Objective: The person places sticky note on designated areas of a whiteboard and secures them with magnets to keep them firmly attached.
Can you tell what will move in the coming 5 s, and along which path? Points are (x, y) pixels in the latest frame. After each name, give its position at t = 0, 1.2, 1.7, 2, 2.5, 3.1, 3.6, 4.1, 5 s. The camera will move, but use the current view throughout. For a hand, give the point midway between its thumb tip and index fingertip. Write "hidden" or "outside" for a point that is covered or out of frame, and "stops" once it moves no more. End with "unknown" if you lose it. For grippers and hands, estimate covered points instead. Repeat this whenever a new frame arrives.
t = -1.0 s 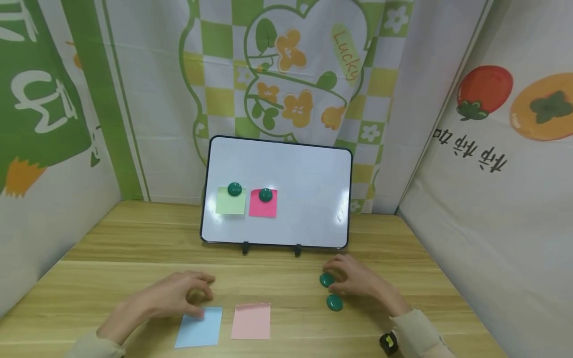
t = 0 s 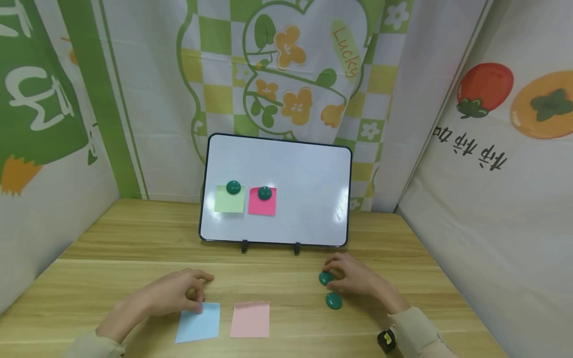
light blue sticky note: (199, 323) (208, 303) (215, 287) (226, 279) (250, 253) (271, 236) (281, 221) (291, 212) (293, 206)
round green magnet: (326, 277) (324, 276) (324, 271) (324, 268) (322, 260) (317, 249) (313, 233) (305, 216) (304, 197)
left hand: (195, 307) (202, 285) (210, 269) (221, 261) (242, 239) (261, 222) (271, 208) (281, 199) (284, 192)
right hand: (316, 275) (315, 273) (315, 268) (314, 266) (312, 258) (308, 249) (305, 233) (297, 218) (297, 196)

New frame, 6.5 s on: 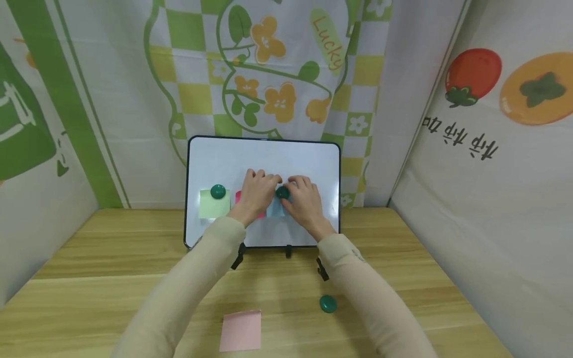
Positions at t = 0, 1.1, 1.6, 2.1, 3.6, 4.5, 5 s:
left hand: (271, 183) (256, 194) (249, 209) (241, 224) (231, 280) (230, 301) (227, 313)
right hand: (275, 192) (276, 200) (279, 213) (281, 223) (299, 266) (307, 282) (313, 290)

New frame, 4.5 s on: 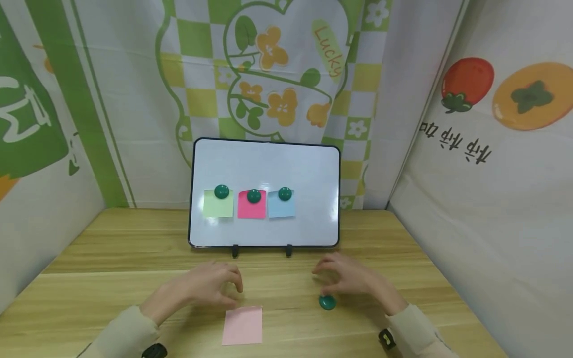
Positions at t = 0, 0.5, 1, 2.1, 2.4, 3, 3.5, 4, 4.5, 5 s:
pale pink sticky note: (243, 326) (247, 329) (240, 326) (242, 325) (243, 322) (255, 310) (266, 294) (278, 274) (291, 258) (299, 236)
round green magnet: (327, 301) (327, 301) (326, 301) (325, 300) (324, 300) (321, 292) (320, 285) (317, 274) (318, 249) (319, 233)
left hand: (233, 296) (231, 308) (224, 313) (223, 308) (224, 305) (234, 290) (246, 276) (258, 261) (271, 244) (279, 223)
right hand: (308, 280) (313, 287) (316, 297) (316, 298) (315, 297) (312, 288) (311, 284) (309, 271) (310, 248) (312, 233)

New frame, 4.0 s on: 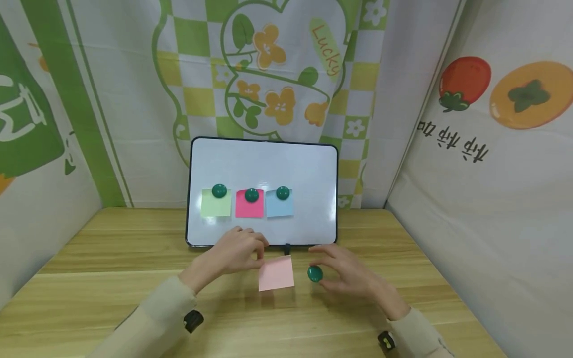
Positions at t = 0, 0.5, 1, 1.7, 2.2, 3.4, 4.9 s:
pale pink sticky note: (276, 273) (289, 257) (297, 236) (310, 218) (311, 209) (307, 205) (306, 204)
round green magnet: (315, 273) (316, 248) (317, 232) (318, 214) (318, 205) (312, 197) (310, 195)
left hand: (255, 260) (269, 243) (277, 222) (293, 206) (294, 198) (293, 191) (281, 197)
right hand: (307, 270) (308, 247) (309, 232) (310, 215) (311, 206) (305, 196) (294, 207)

